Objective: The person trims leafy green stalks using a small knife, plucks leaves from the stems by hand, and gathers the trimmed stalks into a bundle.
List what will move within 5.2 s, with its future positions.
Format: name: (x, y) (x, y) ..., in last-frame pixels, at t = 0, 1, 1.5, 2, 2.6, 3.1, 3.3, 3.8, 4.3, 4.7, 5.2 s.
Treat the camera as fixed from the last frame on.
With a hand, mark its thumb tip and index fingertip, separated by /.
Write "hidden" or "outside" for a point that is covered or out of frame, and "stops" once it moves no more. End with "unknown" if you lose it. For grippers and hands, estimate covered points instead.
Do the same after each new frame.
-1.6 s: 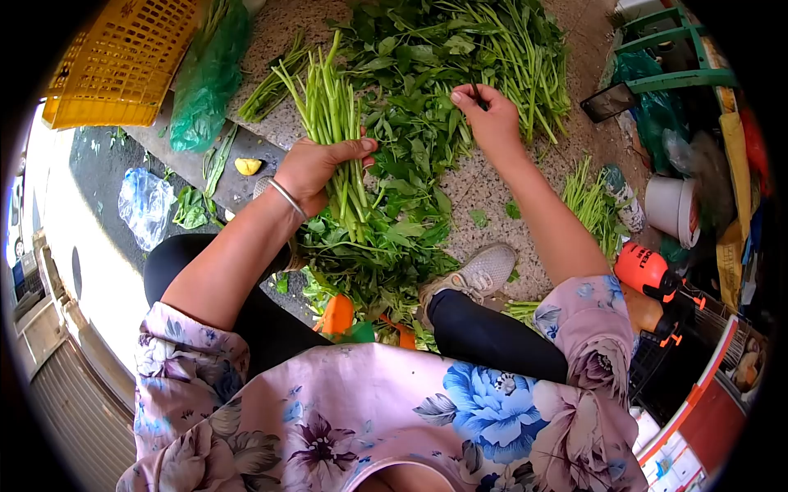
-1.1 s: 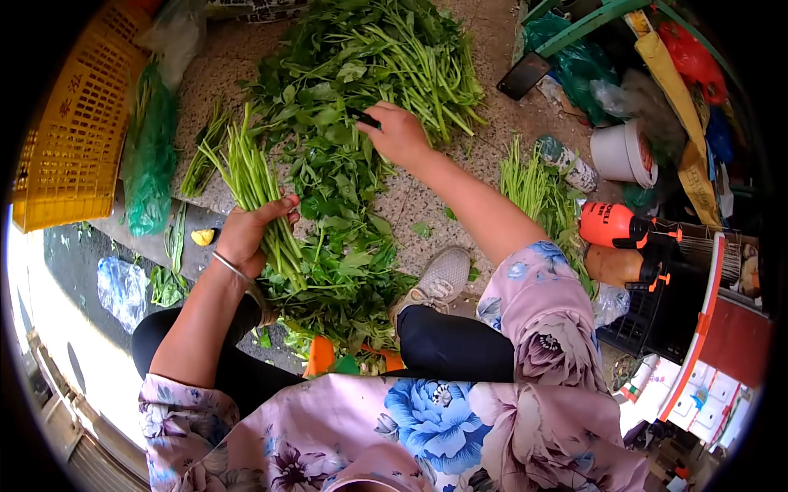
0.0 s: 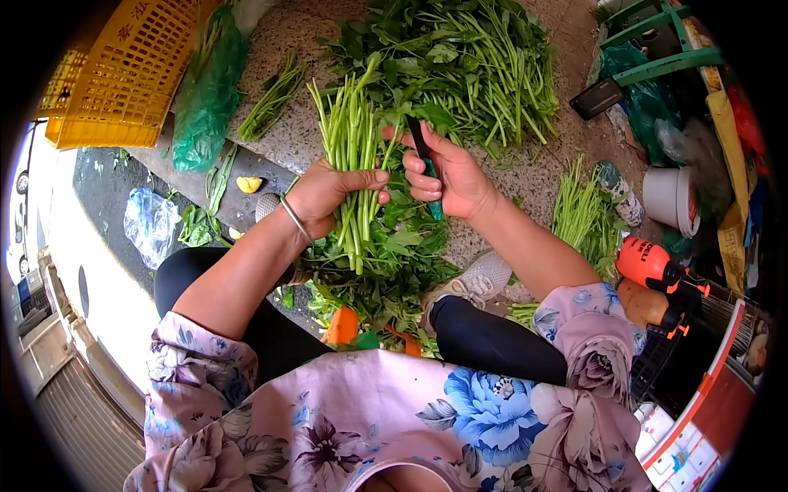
bundle of trimmed green stalks: (352, 160) (319, 143) (326, 144) (332, 149) (349, 153) (338, 149) (344, 148) (374, 151) (372, 150) (376, 174) (314, 151)
small knife with green handle: (426, 166) (404, 222) (458, 138) (418, 202) (451, 175) (416, 201) (414, 184) (440, 180) (459, 159) (461, 153) (457, 150)
left hand: (385, 174)/(383, 163) (353, 151)/(349, 146) (360, 150)/(359, 143) (362, 149)/(361, 144) (378, 179)/(371, 163) (371, 164)/(363, 154) (375, 169)/(366, 156) (374, 190)/(370, 170) (374, 193)/(374, 173) (384, 221)/(384, 203) (343, 169)/(344, 149)
right hand: (429, 123)/(392, 133) (408, 221)/(404, 201) (437, 136)/(441, 142) (389, 206)/(388, 199) (429, 150)/(425, 124) (415, 165)/(381, 173) (415, 145)/(390, 145) (408, 139)/(407, 138) (455, 120)/(443, 126) (456, 114)/(434, 118) (449, 163)/(451, 146)

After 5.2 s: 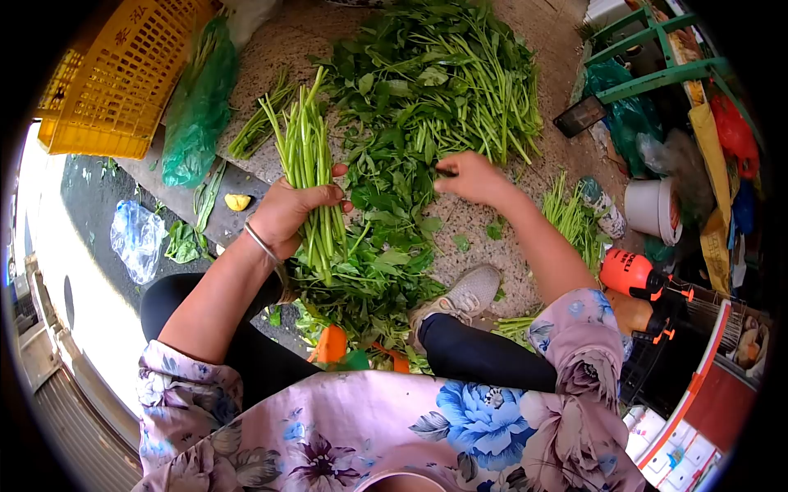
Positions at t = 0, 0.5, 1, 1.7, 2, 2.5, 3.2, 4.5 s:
bundle of trimmed green stalks: (310, 175) (313, 155) (303, 152) (353, 178) (357, 180) (343, 181) (336, 174) (346, 172)
small knife with green handle: (446, 172) (462, 154) (485, 128) (449, 196) (448, 178) (432, 209) (460, 143) (412, 210)
single leafy green stalk: hidden hidden (437, 121) (391, 174) (397, 177) (373, 188) hidden hidden
left hand: (340, 193)/(339, 173) (350, 180)/(344, 164) (338, 161)/(331, 153) (384, 193)/(380, 179) (385, 205)/(384, 188) (371, 180)/(371, 170) (360, 171)/(362, 167) (378, 193)/(372, 174)
right hand: (438, 185)/(440, 168) (399, 70)/(390, 58) (466, 87)/(451, 91) (447, 158)/(413, 169) (425, 146)/(403, 149) (407, 171)/(390, 154) (452, 149)/(459, 147) (392, 175)/(380, 161)

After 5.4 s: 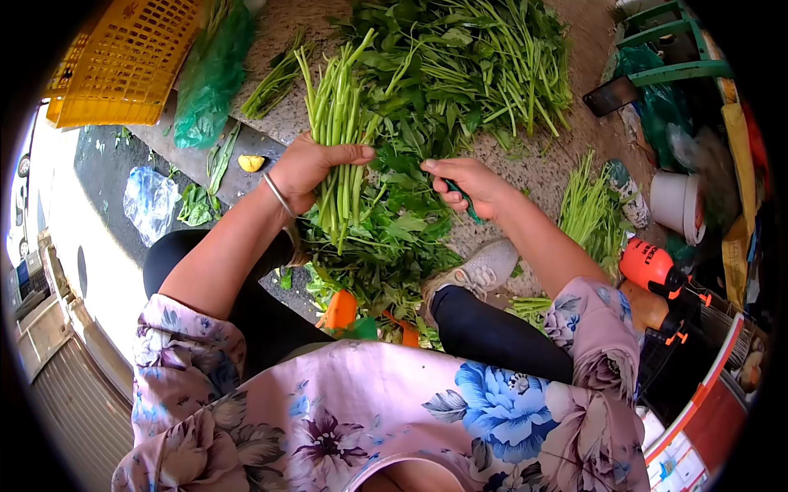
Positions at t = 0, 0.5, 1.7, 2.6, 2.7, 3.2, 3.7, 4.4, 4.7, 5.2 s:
bundle of trimmed green stalks: (337, 138) (344, 140) (351, 159) (328, 129) (330, 130) (324, 131) (333, 132) (357, 121) (368, 123) (366, 120)
small knife with green handle: (456, 191) (434, 151) (464, 177) (490, 97) (489, 97) (474, 156) (504, 153) (428, 150) (441, 172) (444, 175)
left hand: (368, 151)/(367, 143) (374, 159)/(371, 144) (375, 174)/(374, 167) (364, 133)/(358, 126) (364, 128)/(359, 124) (355, 130)/(350, 132) (361, 130)/(363, 129) (396, 131)/(394, 126) (402, 137)/(399, 128) (396, 132)/(394, 129)
right hand: (428, 163)/(421, 168) (427, 117)/(404, 124) (437, 143)/(430, 148) (486, 104)/(495, 91) (485, 103)/(494, 91) (442, 121)/(445, 128) (498, 112)/(486, 112) (406, 157)/(410, 151) (412, 148)/(416, 142) (415, 159)/(418, 154)

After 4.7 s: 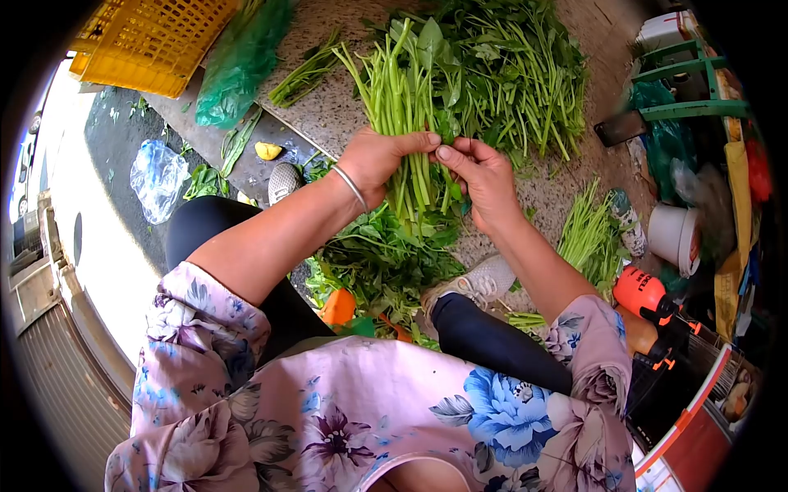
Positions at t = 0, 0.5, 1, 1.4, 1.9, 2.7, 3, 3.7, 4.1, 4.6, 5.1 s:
bundle of trimmed green stalks: (405, 123) (402, 120) (387, 111) (400, 124) (404, 150) (384, 132) (397, 150) (415, 160) (406, 150) (391, 138) (379, 178)
small knife with green handle: (465, 178) (466, 182) (478, 199) (487, 189) (497, 188) (488, 195) (492, 194) (482, 191) (490, 207) (508, 223) (526, 297)
long leafy green stalks: hidden hidden hidden hidden hidden (462, 154) (467, 158) (443, 145) (446, 134) (441, 82) (478, 100)
left hand: (436, 140)/(433, 132) (429, 135)/(427, 133) (418, 126)/(414, 116) (429, 154)/(424, 134) (422, 179)/(424, 165) (414, 138)/(411, 131) (425, 161)/(422, 157) (443, 169)/(444, 170) (433, 173)/(428, 164) (421, 179)/(413, 153) (391, 233)/(391, 187)
right hand: (442, 152)/(444, 148) (443, 163)/(445, 159) (458, 171)/(445, 161) (482, 132)/(469, 122) (485, 145)/(464, 151) (464, 163)/(467, 165) (479, 161)/(482, 165) (463, 151)/(467, 154) (477, 169)/(466, 156) (505, 178)/(498, 190) (508, 205)/(511, 231)

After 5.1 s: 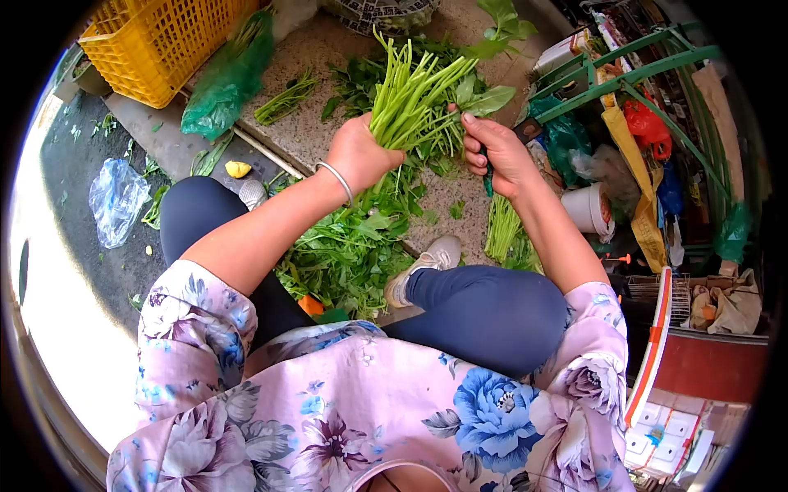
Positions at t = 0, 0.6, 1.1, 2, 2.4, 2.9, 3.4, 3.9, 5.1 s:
bundle of trimmed green stalks: (398, 121) (378, 108) (395, 109) (368, 131) (302, 93) (311, 98) (334, 120) hidden (315, 117)
small knife with green handle: (486, 166) (501, 163) (504, 158) (508, 151) (418, 224) (406, 153) (369, 167) (376, 160) (410, 179)
long leafy green stalks: (449, 80) (446, 65) (489, 75) (445, 128) hidden hidden hidden hidden hidden
left hand: (403, 152)/(402, 128) (388, 152)/(383, 133) (397, 147)/(398, 126) (372, 171)/(373, 151) (323, 104)/(323, 99) (331, 105)/(332, 94) (353, 139)/(352, 131) unknown
right hand: (468, 116)/(470, 134) (473, 161)/(489, 162) (454, 92)/(451, 76) (499, 119)/(486, 122) (414, 235)/(413, 226) (395, 149)/(398, 152) (363, 131)/(365, 138) (378, 125)/(375, 120) (401, 185)/(419, 178)

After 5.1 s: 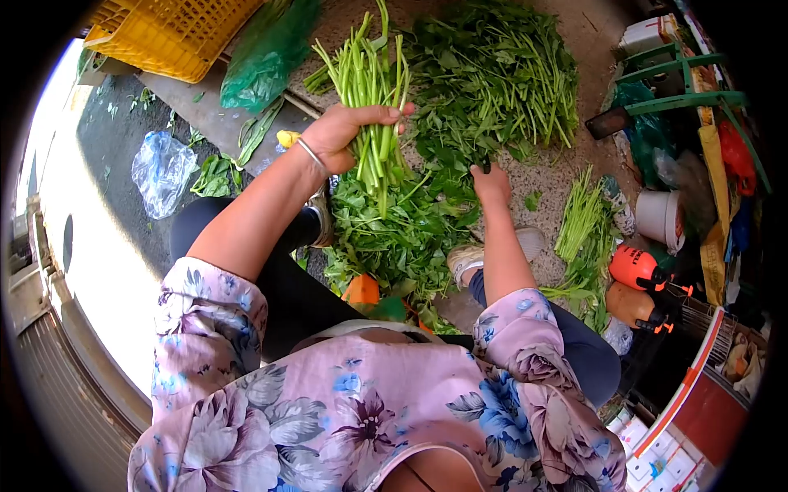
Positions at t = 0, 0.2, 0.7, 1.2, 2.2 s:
bundle of trimmed green stalks: (371, 108) (369, 102) (350, 81) (346, 80) (347, 93)
small knife with green handle: (485, 165) (488, 173) (494, 192) stops
left hand: (396, 113)/(404, 105) (393, 104)/(401, 99) (370, 65)/(379, 62) (355, 68)/(373, 39) (375, 128)/(362, 85)
right hand: (474, 170)/(496, 163) (464, 141)/(464, 139) (427, 151)/(428, 138) (441, 117)/(427, 116) (333, 129)/(339, 97)

